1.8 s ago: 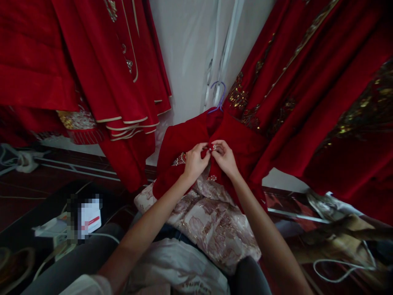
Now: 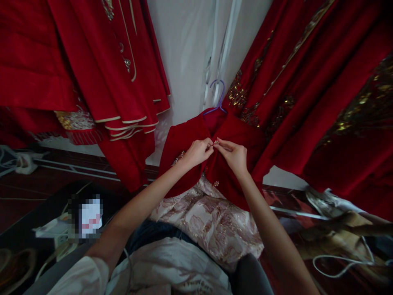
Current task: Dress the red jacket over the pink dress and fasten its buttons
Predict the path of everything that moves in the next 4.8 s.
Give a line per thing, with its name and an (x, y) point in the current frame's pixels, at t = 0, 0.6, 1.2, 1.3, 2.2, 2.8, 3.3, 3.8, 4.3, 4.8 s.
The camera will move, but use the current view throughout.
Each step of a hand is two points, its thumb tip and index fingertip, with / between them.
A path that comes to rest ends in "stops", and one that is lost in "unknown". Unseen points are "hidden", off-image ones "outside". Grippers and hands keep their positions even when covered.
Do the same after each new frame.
left hand: (212, 148)/(214, 148) (213, 149)/(215, 147) (201, 156)/(209, 163) (199, 158)/(205, 164) (190, 161)/(186, 155) (189, 157)/(188, 154) (187, 162)/(185, 156) (190, 184)/(190, 175) (187, 182)/(189, 178) (189, 180)/(189, 176)
right hand: (216, 145)/(216, 139) (216, 152)/(219, 139) (232, 164)/(229, 156) (227, 166)/(225, 160) (204, 165)/(205, 161) (192, 155)/(191, 152) (198, 161)/(195, 155) (207, 182)/(205, 176) (197, 185)/(195, 177) (193, 180)/(191, 175)

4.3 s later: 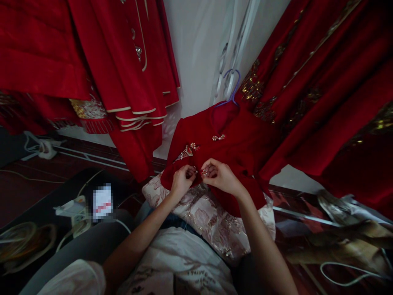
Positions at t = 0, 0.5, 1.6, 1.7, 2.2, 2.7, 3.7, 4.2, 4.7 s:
left hand: (194, 175)/(196, 172) (196, 174)/(196, 170) (189, 167)/(188, 161) (189, 167)/(190, 163) (197, 173)/(198, 172) (199, 172)/(199, 171) (198, 151)/(198, 150) (200, 149)/(199, 149) (218, 140)/(219, 136)
right hand: (205, 179)/(203, 171) (201, 174)/(198, 169) (215, 162)/(212, 160) (222, 159)/(218, 157) (232, 158)/(229, 155) (246, 156)/(243, 153) (258, 156)/(254, 153) stops

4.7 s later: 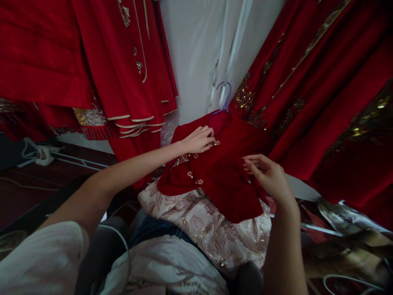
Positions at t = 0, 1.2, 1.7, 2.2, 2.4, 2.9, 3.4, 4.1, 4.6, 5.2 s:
red jacket with jeweled buttons: (214, 161) (217, 162) (213, 138) (215, 136) (220, 137) (169, 164) stops
pink brocade dress: (208, 221) (208, 221) (208, 221) (212, 201) (215, 202) (214, 200) (213, 204) (214, 207) (213, 206) (214, 201)
purple hanger: (222, 113) (222, 113) (221, 115) (223, 122) (225, 122) (223, 123) (220, 124) (220, 124) (222, 124) (226, 122)
left hand: (212, 146)/(214, 143) (220, 146)/(218, 143) unknown
right hand: (247, 162)/(244, 159) (237, 156)/(235, 151) (231, 132)/(242, 135) (265, 134)/(266, 141) (270, 134)/(265, 135) (281, 144)/(280, 145) (252, 151)/(252, 150) (299, 158)/(297, 159) (280, 137)/(280, 136) (263, 127)/(267, 136)

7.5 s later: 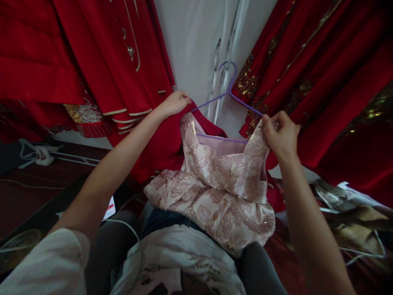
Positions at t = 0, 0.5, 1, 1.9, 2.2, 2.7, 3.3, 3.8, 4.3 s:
red jacket with jeweled buttons: (184, 127) (209, 126) (206, 135) (218, 144) (217, 150) (222, 137) (218, 146) stops
pink brocade dress: (217, 191) (217, 204) stops
purple hanger: (226, 111) (227, 111) (227, 100) stops
left hand: (190, 99)/(190, 100) (208, 102)/(209, 109) (200, 109)/(199, 112) (202, 116)/(203, 113) (206, 110)/(199, 111) (197, 128)/(199, 110) (212, 137)/(216, 132) (216, 142)/(213, 136) (221, 142)/(221, 139)
right hand: (265, 117)/(270, 125) (254, 110)/(257, 116) (242, 121)/(242, 117) (251, 138)/(251, 134) (218, 146)/(218, 143) (230, 142)/(234, 130) (225, 139)/(225, 131) (224, 139)/(223, 134) (228, 138)/(226, 134)

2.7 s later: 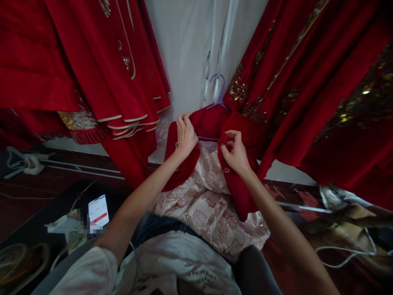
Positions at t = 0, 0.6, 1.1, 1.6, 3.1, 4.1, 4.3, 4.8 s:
red jacket with jeweled buttons: (214, 141) (211, 150) (212, 150) (213, 151) (213, 149) (211, 154) stops
left hand: (191, 133)/(193, 115) (206, 142)/(210, 137) (210, 146)/(207, 141) (214, 146)/(214, 143) (209, 150)/(215, 153) (198, 159)/(194, 158) (192, 155)/(186, 149) (192, 153)/(190, 148)
right hand: (223, 145)/(226, 135) (217, 143)/(217, 136) (216, 143)/(216, 138) (220, 142)/(218, 139) (232, 160)/(226, 153) (200, 164)/(206, 158) (203, 163)/(206, 155) (198, 150)/(194, 145)

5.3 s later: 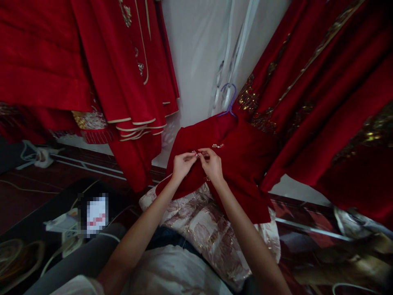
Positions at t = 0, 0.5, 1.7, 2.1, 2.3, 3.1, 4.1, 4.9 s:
left hand: (198, 157)/(197, 154) (197, 162)/(197, 156) (192, 188)/(194, 184) (191, 186)/(193, 183) (192, 184)/(192, 181) (193, 185)/(194, 183) (195, 188)/(195, 184) (196, 189)/(195, 184)
right hand: (201, 154)/(198, 152) (206, 161)/(203, 157) (210, 186)/(212, 180) (205, 184)/(209, 177) (196, 184)/(199, 177) (198, 181)/(196, 179) (211, 181)/(206, 180) (228, 174)/(224, 171)

